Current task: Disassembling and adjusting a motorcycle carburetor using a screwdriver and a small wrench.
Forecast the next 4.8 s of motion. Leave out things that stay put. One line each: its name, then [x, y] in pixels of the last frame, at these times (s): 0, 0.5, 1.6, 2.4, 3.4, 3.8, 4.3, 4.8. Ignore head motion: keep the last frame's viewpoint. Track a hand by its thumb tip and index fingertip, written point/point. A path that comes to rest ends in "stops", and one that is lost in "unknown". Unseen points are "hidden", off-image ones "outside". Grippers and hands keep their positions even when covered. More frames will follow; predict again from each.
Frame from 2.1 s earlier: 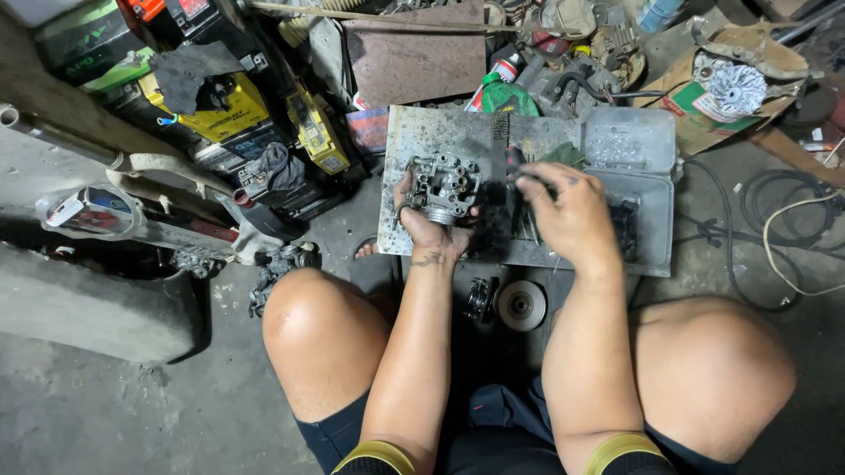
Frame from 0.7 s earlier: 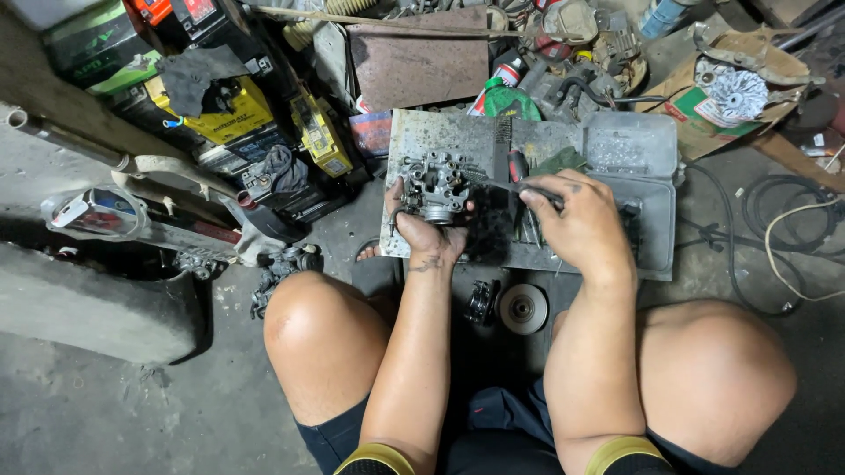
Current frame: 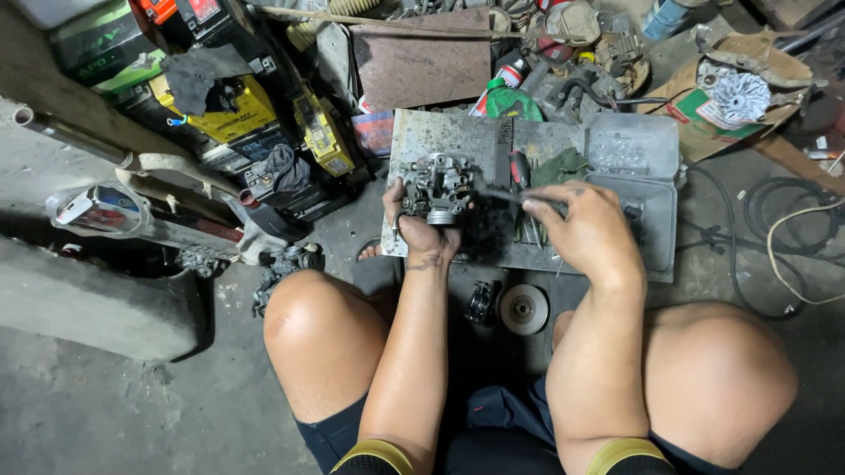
silver metal carburetor: [438, 190] [436, 189] [447, 181] [448, 181] [454, 183] [461, 192] [466, 199] [471, 198]
small dark-handled wire brush: [518, 198] [504, 206] [504, 191] [507, 196] [527, 184] [537, 187] [534, 184] [540, 180]
left hand: [392, 178]/[416, 167] [386, 179]/[408, 164] [408, 169]/[424, 161] [437, 178]/[417, 159] [449, 188]/[429, 157] [440, 177]/[446, 159] [445, 182]/[455, 167] [444, 190]/[456, 160]
right hand: [534, 207]/[527, 199] [531, 220]/[521, 216] [525, 203]/[514, 196] [530, 207]/[520, 201] [543, 194]/[537, 186] [556, 193]/[550, 184] [552, 193]/[543, 186] [560, 191]/[550, 182]

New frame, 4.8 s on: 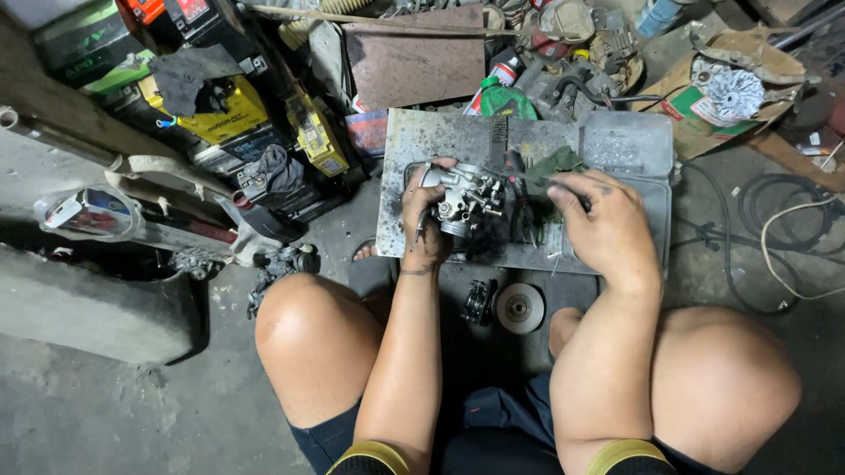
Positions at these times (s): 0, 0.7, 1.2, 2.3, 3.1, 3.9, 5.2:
small dark-handled wire brush: [535, 181] [534, 177] [528, 197] [537, 201] [539, 206] [534, 192] [531, 188]
left hand: [439, 192]/[450, 161] [452, 196]/[450, 162] [464, 213]/[474, 171] [447, 203]/[443, 160] [445, 210]/[451, 169] [426, 195]/[448, 166] [416, 188]/[437, 183]
right hand: [555, 191]/[545, 183] [551, 190]/[541, 182] [543, 207]/[533, 199] [547, 206]/[549, 202] [546, 205]/[547, 202] [542, 194]/[543, 192] [536, 190]/[539, 191]

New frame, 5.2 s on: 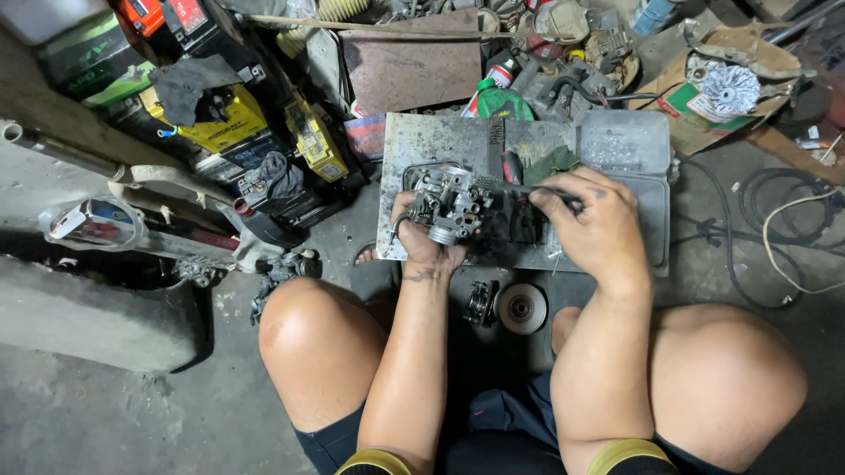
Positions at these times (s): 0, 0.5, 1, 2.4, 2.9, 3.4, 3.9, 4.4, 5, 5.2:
small dark-handled wire brush: [527, 189] [527, 185] [518, 191] [514, 188] [511, 200] [523, 195] [518, 199] [524, 204] [530, 210] [525, 215]
left hand: [413, 191]/[434, 185] [398, 188]/[434, 178] [411, 189]/[438, 180] [416, 184]/[446, 176] [421, 188]/[449, 183] [418, 187]/[440, 181] [417, 181]/[432, 179] [427, 185]/[435, 171] [438, 192]/[439, 175] [431, 189]/[432, 173]
right hand: [532, 191]/[535, 192] [540, 189]/[541, 192] [527, 195]/[531, 195] [521, 192]/[526, 193] [519, 203]/[520, 205] [529, 200]/[533, 201] [526, 206]/[529, 206] [538, 208]/[535, 206] [544, 217]/[541, 215] [542, 221]/[539, 219]

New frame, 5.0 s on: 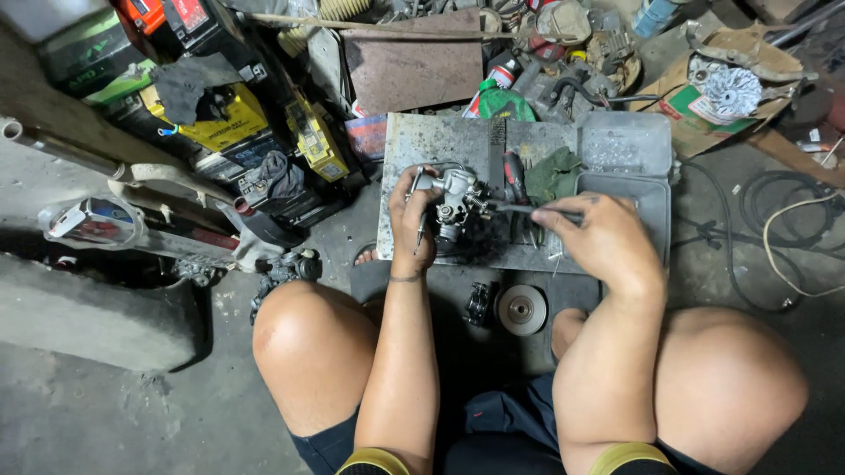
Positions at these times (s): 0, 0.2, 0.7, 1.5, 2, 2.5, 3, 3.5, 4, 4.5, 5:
silver metal carburetor: [456, 202] [453, 197] [448, 197] [442, 193] [438, 195] [450, 193] [441, 190] [438, 189] [427, 194] [428, 203] [432, 203]
small dark-handled wire brush: [531, 210] [526, 216] [529, 205] [515, 203] [516, 200] [500, 215] [514, 212] [501, 214] [509, 206] [512, 212] [520, 198]
left hand: [439, 191]/[440, 174] [432, 188]/[433, 172] [425, 188]/[430, 174] [417, 178]/[424, 172] [400, 170]/[437, 170] [415, 172]/[442, 170] [402, 175]/[427, 167] [401, 181]/[420, 166] [390, 190]/[412, 168] [392, 198]/[420, 171] [375, 185]/[421, 162]
right hand: [545, 217]/[542, 215] [543, 221]/[540, 219] [540, 214]/[540, 210] [530, 209]/[526, 208] [525, 206]/[524, 204] [514, 223]/[512, 219] [528, 218]/[523, 216] [513, 219]/[510, 214] [521, 212]/[518, 212] [517, 216]/[516, 212] [523, 203]/[522, 201]

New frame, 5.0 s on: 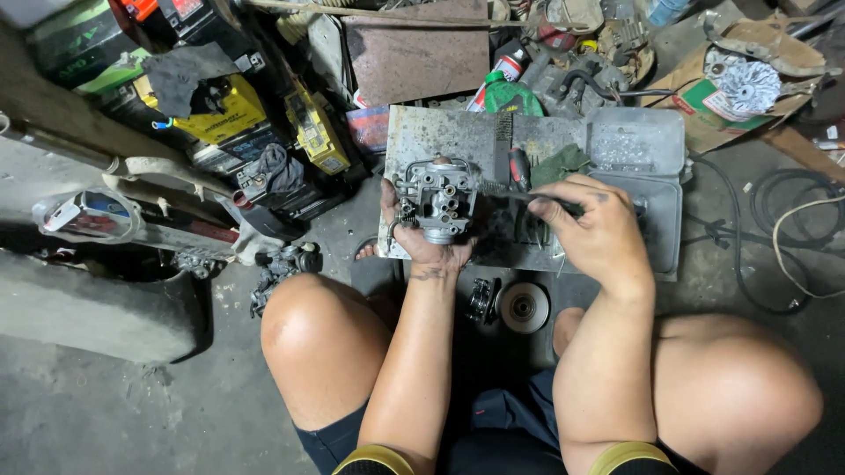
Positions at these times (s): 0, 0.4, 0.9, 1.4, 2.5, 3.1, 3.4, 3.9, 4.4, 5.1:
silver metal carburetor: [437, 201] [432, 197] [445, 186] [446, 182] [450, 175] [449, 172] [448, 175] [451, 170] [449, 172] [442, 177]
small dark-handled wire brush: [528, 197] [529, 202] [527, 205] [519, 207] [502, 212] [508, 212] [502, 210] [508, 211] [514, 212] [528, 220]
left hand: [378, 182]/[425, 158] [359, 181]/[410, 152] [373, 148]/[429, 150] [391, 158]/[426, 149] [406, 156]/[425, 155] [405, 153]/[422, 167] [405, 147]/[408, 170] [409, 156]/[417, 174] [407, 152]/[421, 174] [396, 153]/[433, 160]
right hand: [531, 202]/[530, 200] [531, 207]/[532, 202] [540, 214]/[537, 208] [532, 212]/[528, 208] [514, 213]/[510, 210] [528, 221]/[524, 218] [516, 217]/[512, 217] [524, 216]/[520, 212] [529, 218]/[525, 213] [552, 230]/[550, 228]

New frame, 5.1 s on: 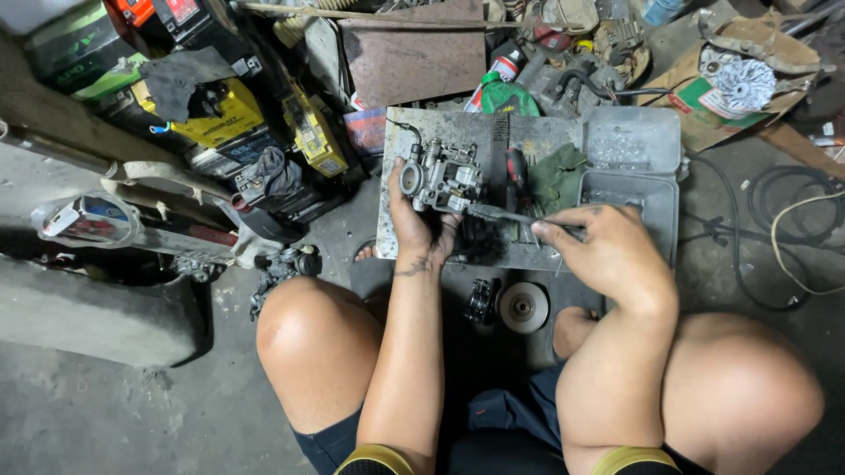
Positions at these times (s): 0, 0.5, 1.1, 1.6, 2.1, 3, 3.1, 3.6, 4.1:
small dark-handled wire brush: [526, 220] [505, 216] [507, 216] [497, 214] [511, 217] [527, 198] stops
left hand: [394, 155]/[431, 162] [400, 156]/[423, 161] [400, 155]/[419, 172] [401, 153]/[423, 170] [400, 153]/[420, 167] [404, 156]/[440, 164] [406, 156]/[443, 164] [411, 154]/[428, 156] [413, 150]/[419, 172]
right hand: [549, 230]/[547, 228] [525, 223]/[522, 220] [525, 223]/[523, 221] [511, 218]/[508, 216] [529, 225]/[528, 224] [552, 212]/[543, 203] [540, 208]/[529, 201] [540, 210]/[533, 202] [542, 210]/[537, 208]

